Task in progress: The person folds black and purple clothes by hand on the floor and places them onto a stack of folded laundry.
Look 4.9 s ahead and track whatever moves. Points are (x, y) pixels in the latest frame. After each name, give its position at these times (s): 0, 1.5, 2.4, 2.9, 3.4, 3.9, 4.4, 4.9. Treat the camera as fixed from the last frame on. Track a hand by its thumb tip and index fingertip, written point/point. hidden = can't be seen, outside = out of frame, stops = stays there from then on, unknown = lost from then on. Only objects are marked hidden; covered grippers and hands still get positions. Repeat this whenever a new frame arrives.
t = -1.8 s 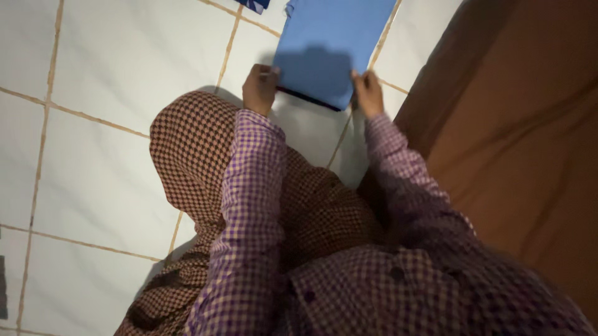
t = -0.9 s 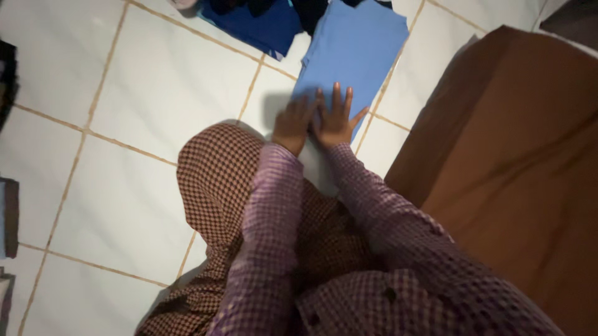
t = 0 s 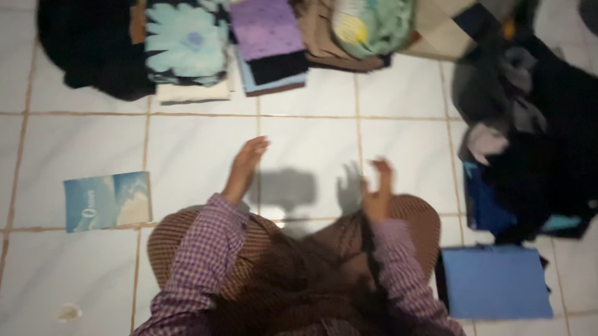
purple patterned garment: (267, 28) (272, 148) (291, 138) (287, 146) (277, 136) (278, 142) (290, 144) (289, 146)
left hand: (263, 150)/(267, 140) (235, 133)/(270, 136) (251, 155)/(255, 153) (270, 162)/(269, 151) (215, 145)/(195, 135) (249, 168)/(243, 151) (236, 172)/(231, 142) (228, 173)/(202, 150)
right hand: (363, 180)/(372, 163) (275, 177)/(257, 170) (260, 152)/(267, 144) (266, 154)/(268, 154) (351, 126)/(348, 122) (286, 162)/(288, 147) (377, 148)/(385, 141) (342, 164)/(348, 144)

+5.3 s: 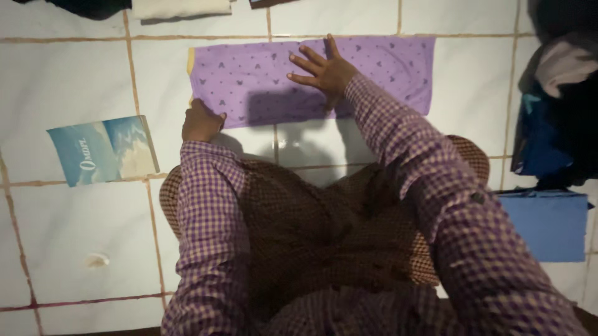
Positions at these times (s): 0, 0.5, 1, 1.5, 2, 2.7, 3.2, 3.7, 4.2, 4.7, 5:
purple patterned garment: (308, 81) (304, 83) (306, 81) (307, 79) (312, 88) (268, 88) (253, 86) (257, 92) (254, 95) (285, 86) (296, 92)
left hand: (226, 118)/(196, 105) (223, 116)/(196, 104) (215, 110)/(204, 115) (205, 102)/(204, 103) (205, 122)/(200, 121) (196, 72)/(225, 77) (213, 81)/(205, 64) (203, 95)/(187, 84) (257, 130)/(232, 72) (242, 88)/(253, 60) (279, 135)/(276, 139)
right hand: (327, 118)/(288, 74) (329, 125)/(290, 88) (289, 126)/(278, 96) (360, 93)/(349, 88) (419, 107)/(439, 108) (291, 87)/(292, 73) (283, 105)/(288, 76) (285, 107)/(292, 77) (279, 78)/(299, 48) (330, 110)/(347, 98) (341, 134)/(350, 133)

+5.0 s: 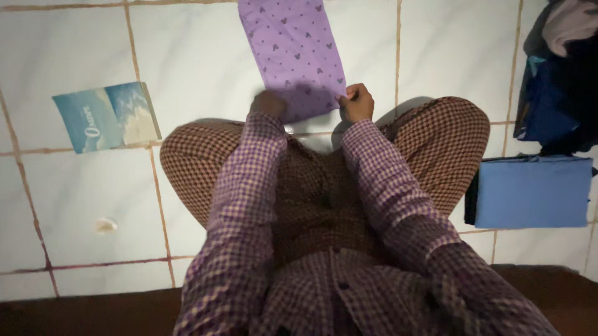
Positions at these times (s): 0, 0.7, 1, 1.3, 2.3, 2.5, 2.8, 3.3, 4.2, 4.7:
purple patterned garment: (293, 54) (293, 55) (295, 53) (295, 56) (292, 50) (289, 50) (290, 54) (292, 53) (368, 81) (544, 171)
left hand: (277, 100)/(275, 105) (276, 102)/(262, 103) (271, 73)/(260, 78) (257, 47)/(250, 48) (290, 40)/(282, 19) (278, 43)/(263, 20) (268, 29)/(253, 7) (268, 33)/(253, 9) (342, 49)/(315, 38) (529, 130)/(528, 124)
right hand: (340, 98)/(349, 96) (333, 93)/(341, 86) (283, 116)/(285, 82) (286, 123)/(276, 104) (302, 51)/(299, 32) (300, 57)/(303, 27) (298, 36)/(299, 16) (301, 38)/outside (414, 82)/(402, 63) outside

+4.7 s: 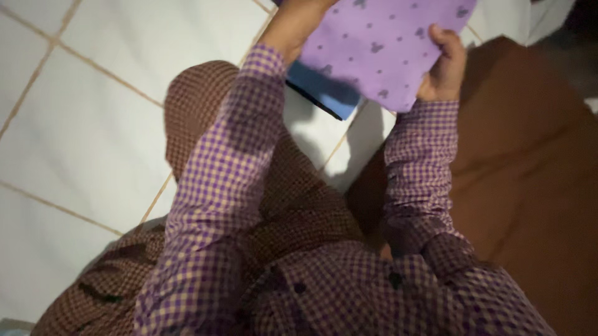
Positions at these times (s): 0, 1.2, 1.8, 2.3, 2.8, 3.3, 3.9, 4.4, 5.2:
purple patterned garment: (378, 42) (402, 74) (406, 70) (409, 58) (403, 54) (405, 53) (414, 48) stops
left hand: (329, 17)/(329, 7) (342, 62)/(345, 62) (345, 68)/(343, 58) (339, 69)/(340, 61) (336, 75)/(332, 67) (334, 69)/(333, 67) (334, 84)/(349, 57) (330, 78)/(332, 54) outside
right hand: (428, 35)/(416, 22) (458, 63)/(455, 52) (470, 58)/(458, 48) (466, 49)/(486, 43) (441, 4)/outside outside (441, 51)/(467, 47) (366, 122)/(391, 116) (27, 107)/(10, 80)

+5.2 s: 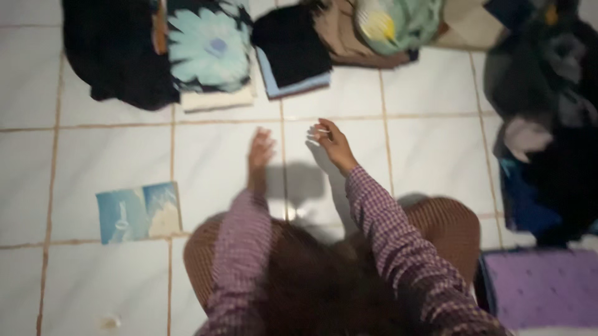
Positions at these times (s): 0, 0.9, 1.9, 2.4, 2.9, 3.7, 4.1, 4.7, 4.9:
black garment: (292, 47) (293, 97) (318, 156) (316, 164) (314, 171) (312, 157) (312, 156) (307, 159) (305, 159)
left hand: (261, 137)/(259, 127) (253, 136)/(272, 131) (271, 162)/(271, 159) (296, 165)/(299, 165) (303, 176)/(306, 168) (231, 171)/(217, 161) (263, 184)/(254, 147) (217, 174)/(208, 161) (216, 178)/(204, 160)
right hand: (319, 135)/(323, 119) (313, 118)/(315, 103) (294, 171)/(305, 156) (304, 174)/(303, 171) (308, 191)/(317, 170) (392, 170)/(402, 153) (369, 185)/(365, 162) (391, 182)/(407, 174) (392, 174)/(411, 160)

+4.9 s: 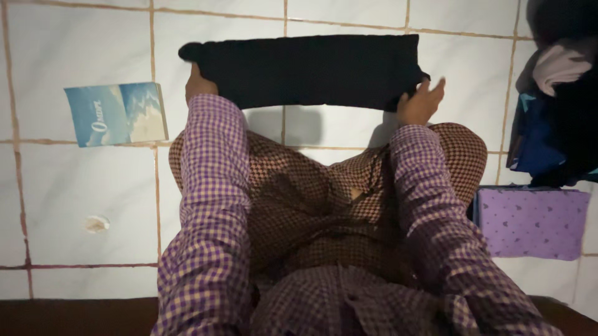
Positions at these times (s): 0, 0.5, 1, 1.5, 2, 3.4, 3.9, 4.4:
left hand: (206, 86)/(191, 63) (219, 88)/(191, 47) (224, 92)/(210, 53) (212, 93)/(188, 56) (202, 90)/(178, 62) (225, 67)/(221, 75) (217, 57)/(221, 64) (219, 64)/(224, 70)
right hand: (403, 97)/(428, 81) (326, 102)/(288, 61) (333, 106)/(286, 72) (334, 108)/(286, 75) (421, 86)/(444, 66) (302, 100)/(293, 98) (287, 83)/(268, 98) (383, 66)/(373, 67)

